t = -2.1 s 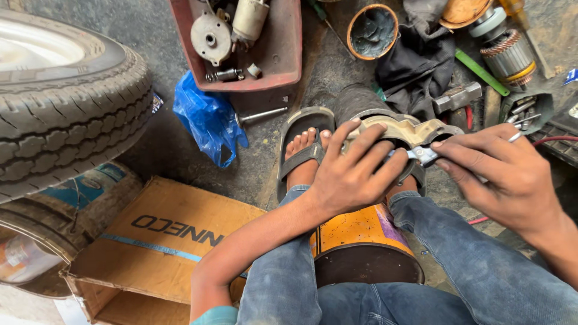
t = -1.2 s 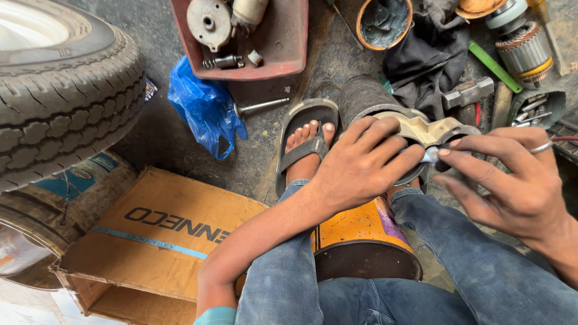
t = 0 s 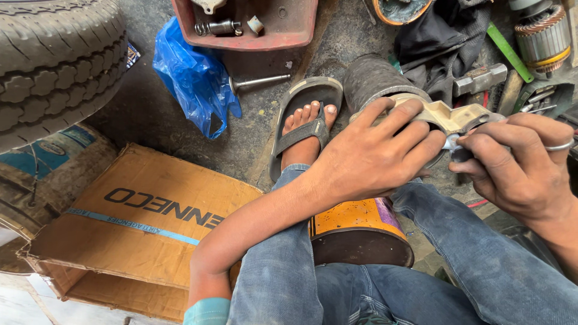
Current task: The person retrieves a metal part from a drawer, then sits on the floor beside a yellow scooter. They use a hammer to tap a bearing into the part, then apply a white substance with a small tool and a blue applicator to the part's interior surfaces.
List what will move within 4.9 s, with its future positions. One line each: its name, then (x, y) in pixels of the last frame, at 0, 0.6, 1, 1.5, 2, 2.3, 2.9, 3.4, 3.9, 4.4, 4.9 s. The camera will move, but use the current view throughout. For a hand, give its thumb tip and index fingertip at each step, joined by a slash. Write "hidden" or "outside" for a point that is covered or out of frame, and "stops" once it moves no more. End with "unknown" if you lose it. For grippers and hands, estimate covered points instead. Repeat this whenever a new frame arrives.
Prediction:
cast metal starter housing: (437, 120) (435, 122) (437, 121) (440, 121) (440, 121) (442, 118) (445, 119) (455, 125) (455, 120) (457, 120) (453, 124)
white plastic fork lever: (450, 143) (453, 147) (465, 140) (466, 137) (463, 138) (467, 136) (457, 139) (445, 128) (441, 128) (441, 133) (468, 134)
small blue and black pivot clip: (461, 153) (465, 153) (457, 145) hidden hidden hidden hidden (474, 122) (468, 121) (462, 128) (457, 139)
left hand: (426, 164)/(435, 132) (426, 152)/(435, 131) (427, 149)/(425, 133) (429, 148)/(430, 131) (420, 152)/(430, 131) (421, 147)/(427, 127) (415, 153)/(431, 136) (424, 149)/(448, 112) (429, 147)/(444, 115) (433, 159)/(439, 128) (417, 165)/(440, 132)
right hand: (452, 157)/(467, 139) (457, 162)/(478, 135) (462, 152)/(471, 112) (459, 149)/(471, 115) (456, 147)/(463, 115) (457, 149)/(461, 113) (468, 144)/(472, 115) (500, 113)/(479, 92) (453, 141)/(473, 102) (449, 146)/(475, 109) (461, 144)/(463, 106)

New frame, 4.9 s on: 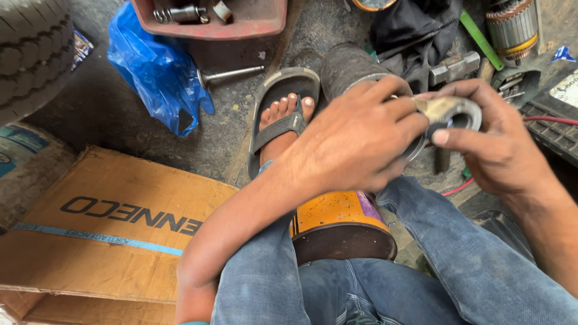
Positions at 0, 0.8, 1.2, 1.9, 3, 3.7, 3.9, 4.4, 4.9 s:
cast metal starter housing: (432, 114) (418, 118) (417, 117) (404, 103) stops
white plastic fork lever: (447, 123) (439, 136) (440, 137) (441, 140) (423, 133) (427, 133) (433, 135) (426, 143) (400, 118)
small blue and black pivot clip: (436, 128) (430, 144) (434, 148) (442, 155) (442, 136) hidden hidden hidden (429, 121)
left hand: (397, 157)/(419, 122) (390, 155)/(397, 137) (396, 150)/(396, 133) (405, 161)/(426, 141) (398, 150)/(430, 140) (406, 137)/(417, 130) (404, 140)/(422, 135) (416, 151)/(421, 125) (412, 121)/(401, 100)
right hand: (439, 134)/(440, 95) (437, 148)/(437, 116) (440, 144)/(447, 113) (434, 164)/(457, 130) (435, 150)/(462, 111) (426, 152)/(447, 118) (427, 149)/(454, 120) (423, 140)/(451, 120) (418, 125)/(450, 89)

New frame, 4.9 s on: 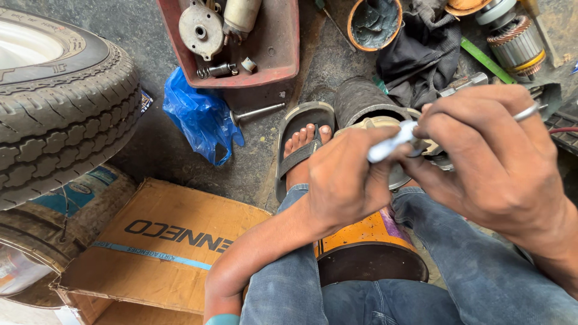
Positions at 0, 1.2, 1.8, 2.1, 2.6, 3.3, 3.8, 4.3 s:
white plastic fork lever: (393, 143) (381, 116) (329, 96) (266, 62) (259, 50) (248, 29) (274, 179) (279, 169)
small blue and black pivot clip: (417, 144) hidden (459, 94) (463, 90) (470, 100) (461, 81) (310, 64) (301, 92)
left hand: (404, 145)/(391, 129) (365, 107)/(379, 132) (296, 92)/(309, 88) (247, 21)/(248, 20) unknown
right hand: (412, 148)/(426, 118) (411, 121)/(406, 113) (444, 111)/(466, 86) (460, 97)/(475, 69) (459, 101)/(454, 89) (444, 86)/(450, 59) (316, 63)/(307, 32) (341, 83)/(310, 37)

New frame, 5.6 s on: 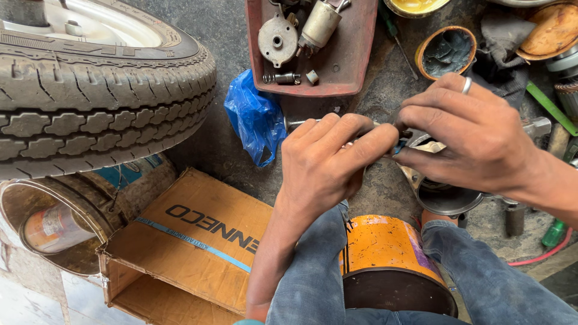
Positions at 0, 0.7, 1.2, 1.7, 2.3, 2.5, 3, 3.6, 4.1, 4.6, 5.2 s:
white plastic fork lever: hidden hidden hidden hidden hidden hidden (357, 187) (358, 178) (358, 175) (338, 129) (330, 108)
small blue and black pivot clip: (399, 143) (398, 151) (401, 160) (401, 167) (401, 174) (398, 172) (381, 134) (375, 130) (376, 134) (369, 94) (507, 166)
dark worn fork lever: (377, 127) (383, 157) (385, 168) (376, 174) (366, 156) (362, 149) (352, 132) (352, 124) (356, 124) (336, 82) (338, 52)
left hand: (374, 150)/(393, 133) (388, 174)/(389, 168) (386, 183)/(395, 176) (387, 183)/(402, 172) (382, 181)/(394, 166) (372, 178)/(384, 161) (354, 140)/(340, 125) (332, 111)/(339, 112) (342, 100)/(351, 108) (312, 67)/(321, 76) (323, 44)/(309, 40)
right hand: (399, 148)/(407, 115) (400, 155)/(413, 133) (404, 174)/(407, 145) (413, 189)/(412, 156) (404, 188)/(402, 157) (392, 185)/(412, 168) (385, 141)/(397, 124) (390, 128)/(385, 120) (399, 127)/(390, 122) (403, 95)/(400, 87) (499, 174)/(523, 152)

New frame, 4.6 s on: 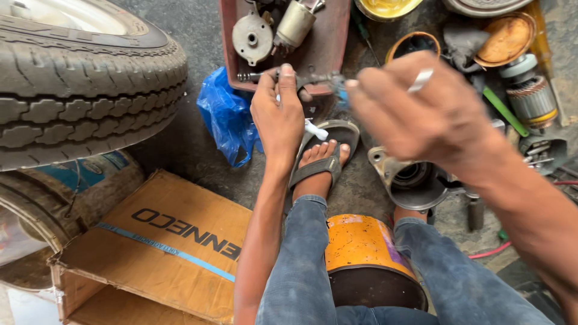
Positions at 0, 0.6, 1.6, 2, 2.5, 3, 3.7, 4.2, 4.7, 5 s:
white plastic fork lever: (312, 128) (305, 108) (450, 120) (475, 133) (455, 139) (451, 137) (455, 138) (444, 153) (440, 162) (440, 165)
small blue and black pivot clip: (340, 90) (467, 161) (510, 124) (488, 150) (459, 161) (454, 154) (463, 156) (451, 168) (450, 174) (456, 174)
dark worn fork lever: (309, 80) (311, 53) (323, 73) stops
left hand: (285, 65)/(295, 75) (296, 44)/(283, 39) (430, 115)/(444, 93) (462, 152)/(463, 119) (437, 145)/(436, 127) (435, 126)/(425, 117) (450, 135)/(434, 130) (441, 144)/(431, 132) (441, 149)/(429, 142) (444, 153)/(431, 144)
right hand: (373, 93)/(370, 84) (461, 169)/(481, 147) (482, 144)/(515, 116) (482, 154)/(509, 139) (470, 163)/(482, 146) (473, 158)/(474, 144) (465, 159)/(478, 116) (460, 175)/(459, 139) (461, 182)/(454, 149) (455, 185)/(454, 151)

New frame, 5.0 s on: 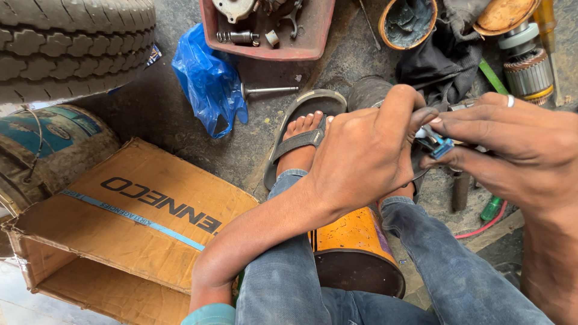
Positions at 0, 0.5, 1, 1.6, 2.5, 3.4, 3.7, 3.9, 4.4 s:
white plastic fork lever: (422, 133) (419, 134) (416, 136) (416, 140) (416, 148) (394, 132) (396, 131) (386, 126) (392, 120)
small blue and black pivot clip: (438, 144) (436, 137) (438, 121) (451, 133) (432, 154) (414, 148) (425, 151) (410, 152) (418, 146)
left hand: (426, 117)/(413, 107) (422, 123)/(414, 115) (416, 118)/(413, 109) (423, 134)/(421, 123) (411, 131)/(411, 121) (398, 135)/(399, 121) (397, 135)/(399, 125) (398, 124)/(393, 119) (404, 112)/(394, 112)
right hand: (437, 156)/(438, 118) (445, 137)/(441, 105) (436, 133)/(441, 100) (445, 138)/(442, 112) (451, 147)/(440, 123) (424, 149)/(420, 126) (425, 146)/(420, 127) (426, 150)/(416, 126) (417, 126)/(424, 111)

